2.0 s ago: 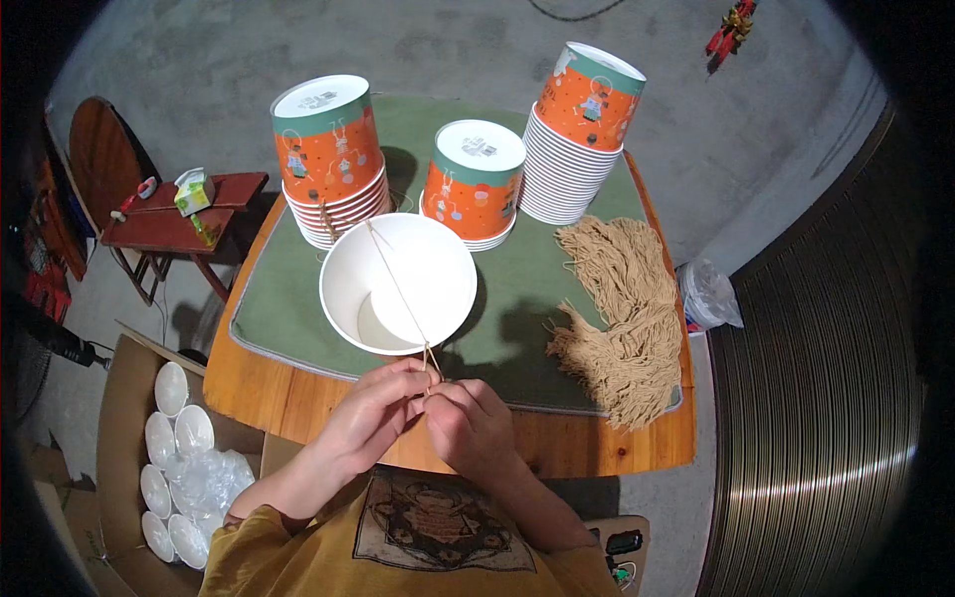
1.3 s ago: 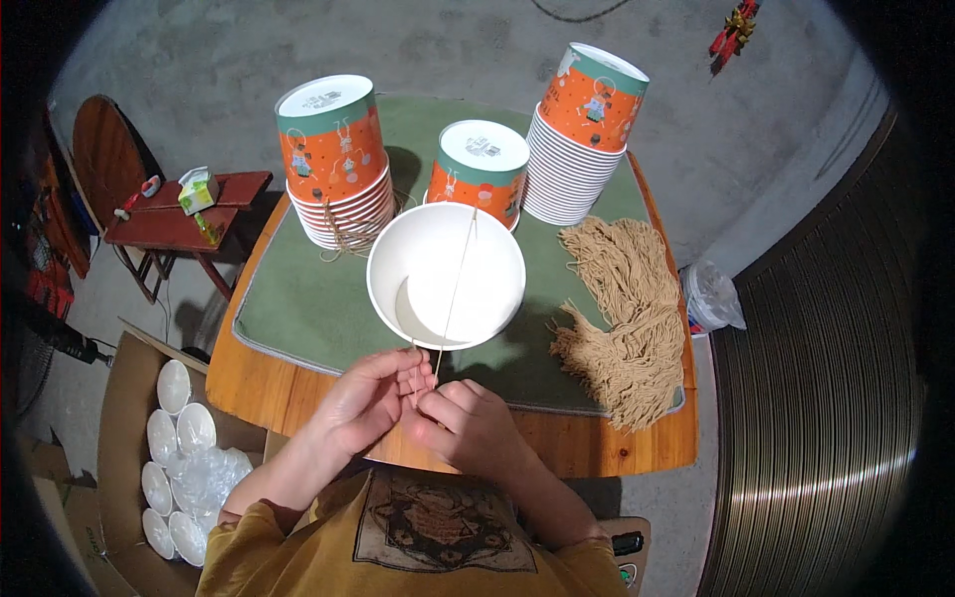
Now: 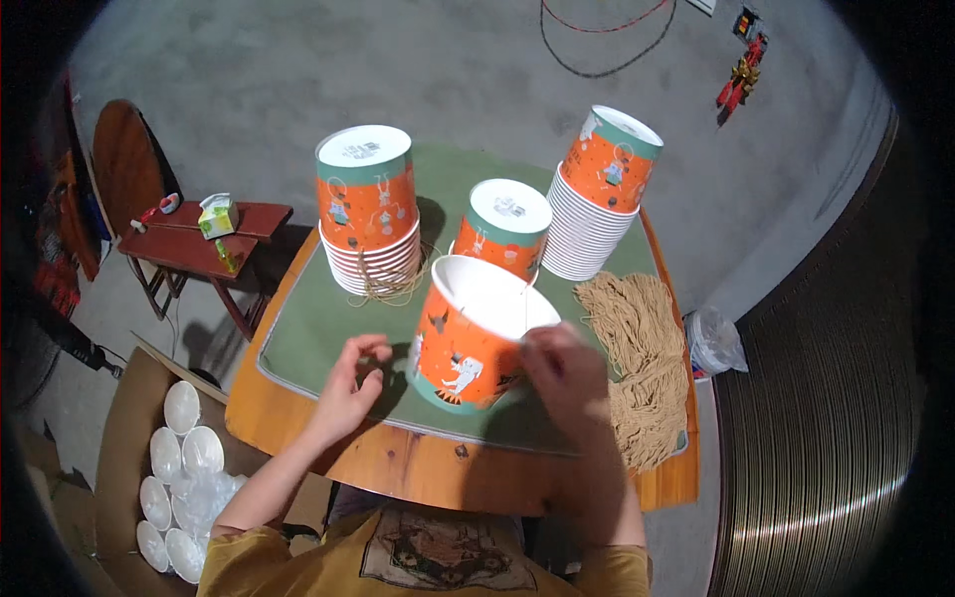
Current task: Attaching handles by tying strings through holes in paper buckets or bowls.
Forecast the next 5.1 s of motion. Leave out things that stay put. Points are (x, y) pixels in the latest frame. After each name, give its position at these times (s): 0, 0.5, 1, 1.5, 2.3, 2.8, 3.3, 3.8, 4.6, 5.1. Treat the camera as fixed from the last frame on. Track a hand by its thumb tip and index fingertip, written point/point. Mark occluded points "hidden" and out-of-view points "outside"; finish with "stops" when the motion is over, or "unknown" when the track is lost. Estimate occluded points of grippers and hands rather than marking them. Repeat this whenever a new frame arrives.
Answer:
orange paper bucket with teal band: (475, 337) (391, 163) (377, 117) (370, 168) (366, 180) stops
orange paper bucket with teal band: (503, 228) (503, 228) (503, 228) (503, 228) (481, 222) (506, 200) (508, 193) (566, 137) (505, 334) (491, 338)
tan twine string: (527, 306) (438, 248) (355, 197) (361, 249) hidden hidden hidden hidden hidden hidden
left hand: (380, 375)/(381, 341) (358, 273)/(271, 112) (361, 141)/(305, 73) (359, 183)/(307, 131) outside unknown
right hand: (524, 350)/(529, 344) (491, 158)/(475, 160) (426, 129)/(442, 110) (412, 174)/(426, 158) (491, 236)/(496, 220) (508, 196)/(519, 187) (520, 183)/(527, 171) (607, 173)/(617, 164) (614, 383)/(618, 382) (604, 386)/(609, 381)

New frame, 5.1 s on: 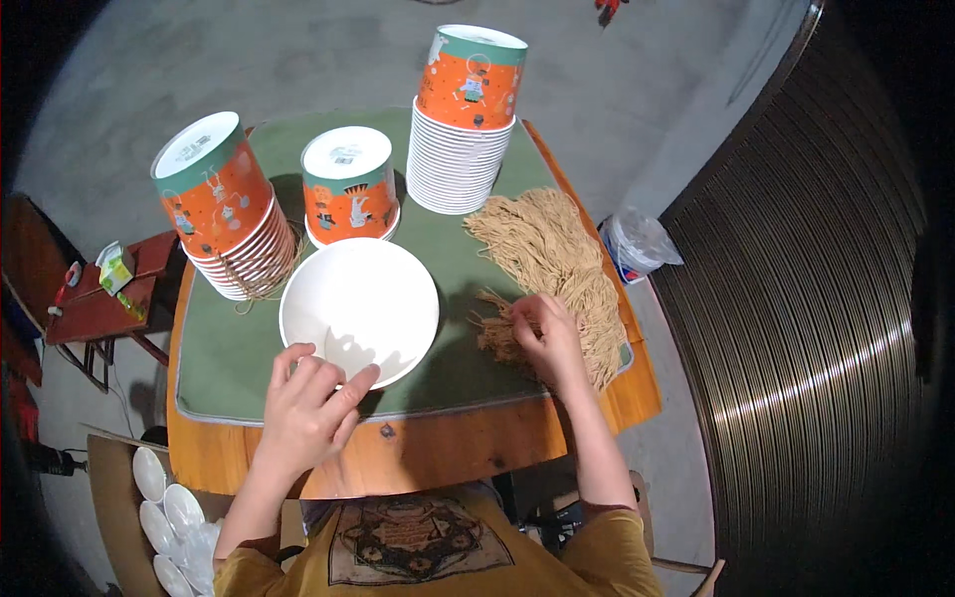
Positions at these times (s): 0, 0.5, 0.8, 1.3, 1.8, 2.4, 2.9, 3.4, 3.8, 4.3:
tan twine string: (515, 316) (435, 421) (475, 387) (475, 391) (410, 415) (406, 407) (413, 412) (410, 356) (401, 323) (414, 345)
left hand: (348, 406)/(372, 375) (365, 375)/(375, 337) (366, 381)/(383, 344) (375, 392)/(374, 382) (374, 374)/(371, 363) (377, 344)/(388, 335) (400, 348)/(389, 349) (388, 309)/(378, 307) (393, 307)/(383, 307) (403, 324)/(413, 307)
right hand: (517, 320)/(521, 313) (318, 502)/(316, 489) (405, 382)/(401, 392) (396, 390)/(394, 400) (398, 367)/(405, 365) (395, 361)/(401, 360) (401, 355)/(402, 361) (420, 333)/(429, 322) (401, 336)/(409, 318) (412, 310)/(409, 308)

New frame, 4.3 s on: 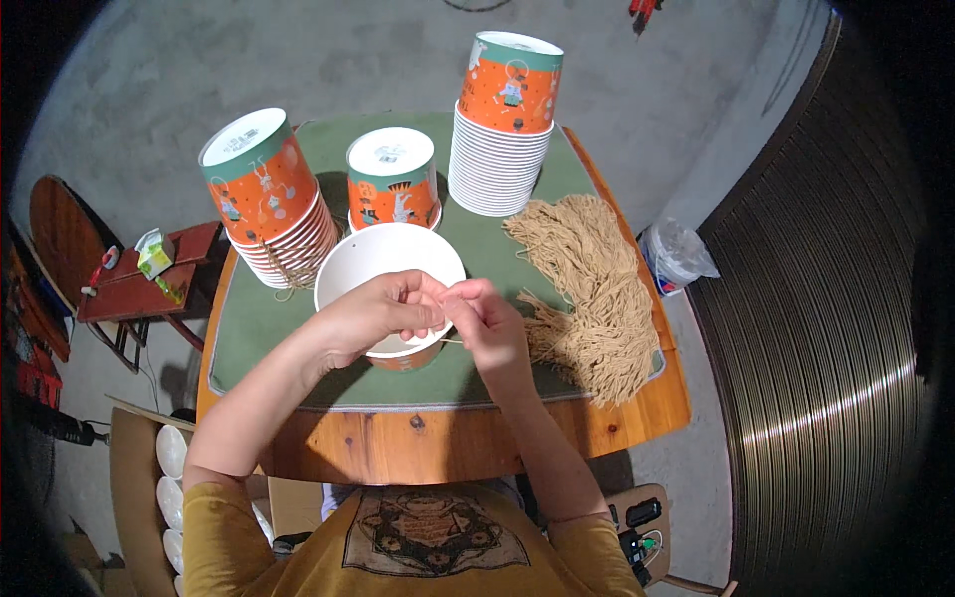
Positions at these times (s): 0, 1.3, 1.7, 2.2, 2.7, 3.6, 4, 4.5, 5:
left hand: (440, 316)/(451, 301) (451, 323)/(450, 326) (437, 325)/(445, 323) (438, 328)/(446, 316) (430, 340)/(434, 323) (441, 339)/(442, 317) (438, 332)/(443, 303) (444, 337)/(445, 305) (441, 345)/(455, 308)
right hand: (450, 303)/(447, 301) (433, 349)/(446, 344) (434, 348)/(436, 337) (445, 334)/(452, 329) (444, 341)/(453, 341) (444, 339)/(454, 337) (458, 339)/(460, 327) (459, 338)/(459, 340) (455, 335)/(455, 336)

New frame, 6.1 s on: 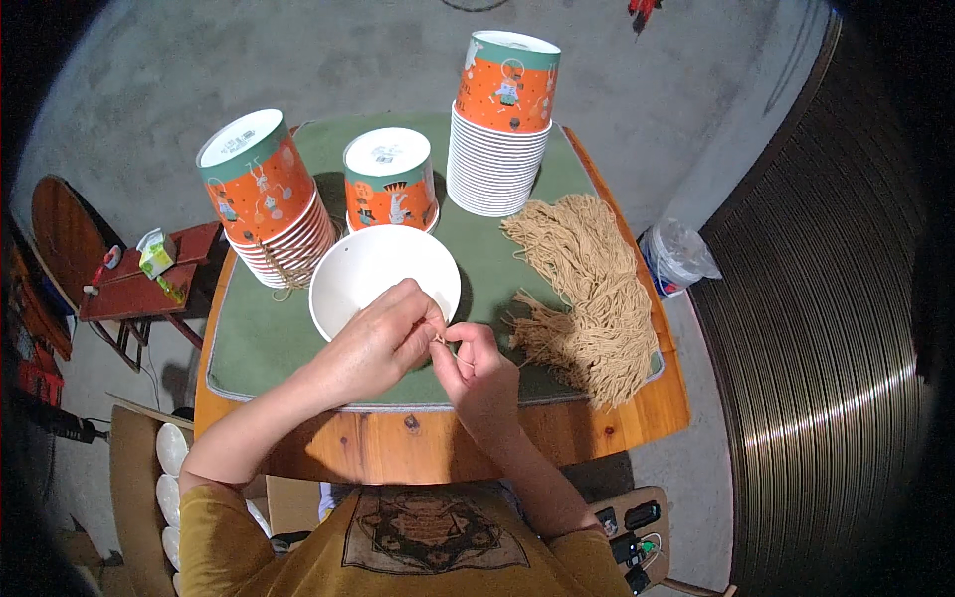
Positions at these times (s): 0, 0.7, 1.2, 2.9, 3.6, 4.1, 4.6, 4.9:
tan twine string: (442, 340) (448, 345) (479, 361) stops
green table mat: (460, 243) (460, 243) (472, 266) (448, 242) stops
left hand: (433, 333)/(430, 329) (401, 354)/(405, 337) (289, 412)/(293, 385) (304, 420)/(302, 403) (178, 279)/(181, 285) (224, 256)/(235, 255) (226, 262)/(237, 262) (225, 267)/(235, 267)
right hand: (433, 349)/(452, 334) (451, 385)/(465, 360) (532, 423)/(526, 396) (522, 425)/(523, 407) (650, 245)/(659, 245) (633, 243)/(635, 266) stops

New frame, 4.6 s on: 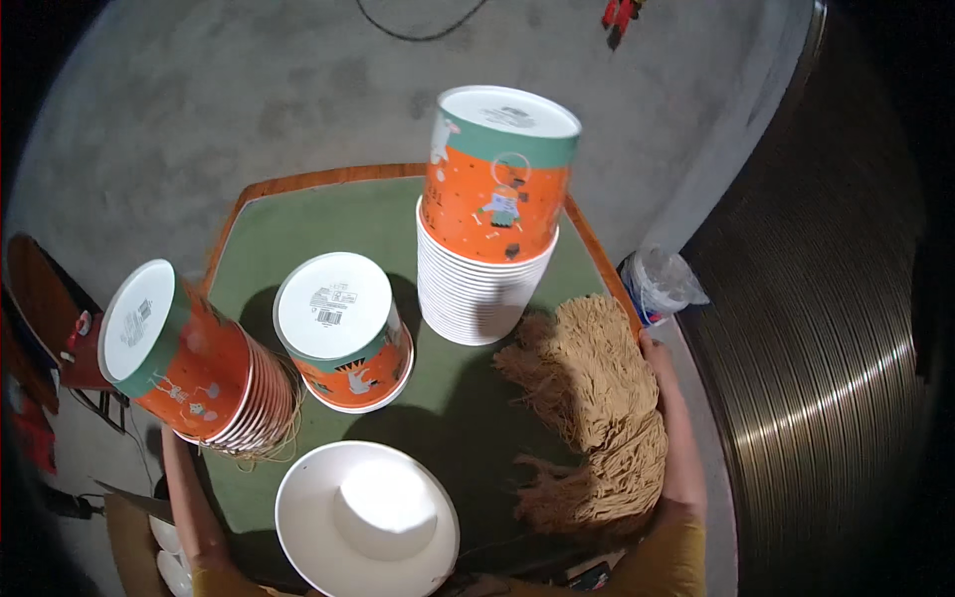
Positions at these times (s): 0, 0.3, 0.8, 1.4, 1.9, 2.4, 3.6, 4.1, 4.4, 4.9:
left hand: (183, 376)/(195, 369) (183, 381)/(194, 374) (182, 381)/(193, 375) (182, 396)/(191, 392) (183, 402)/(192, 398) (193, 398)/(202, 395) (180, 405)/(190, 417) stops
right hand: (639, 326)/(638, 342) (636, 325)/(639, 342) (642, 328)/(643, 346) (639, 326)/(640, 344) (642, 325)/(643, 343) (642, 323)/(643, 338) (678, 404)/(677, 417) stops

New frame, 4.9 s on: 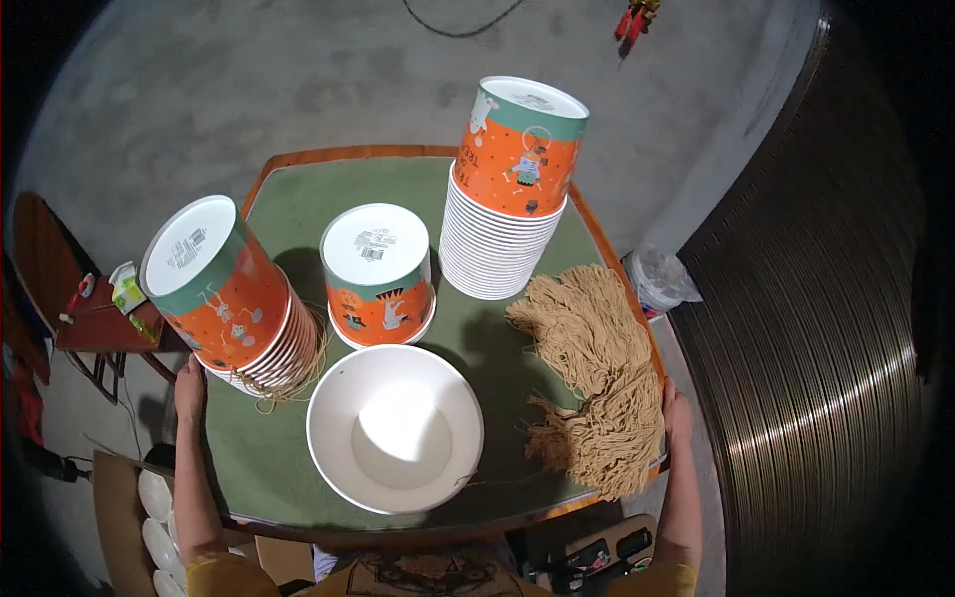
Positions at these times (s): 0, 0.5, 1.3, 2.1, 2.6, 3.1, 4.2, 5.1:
left hand: (192, 352)/(197, 366) (180, 354)/(191, 368) (189, 355)/(194, 365) (192, 358)/(196, 365) (189, 359)/(192, 360) (191, 357)/(193, 364) (341, 494)/(308, 442) (315, 501)/(286, 453)
right hand: (669, 380)/(668, 397) (664, 377)/(658, 393) (669, 384)/(666, 399) (670, 380)/(666, 394) (669, 378)/(663, 394) (670, 376)/(667, 391) (482, 460)/(483, 425) (472, 528)/(473, 502)

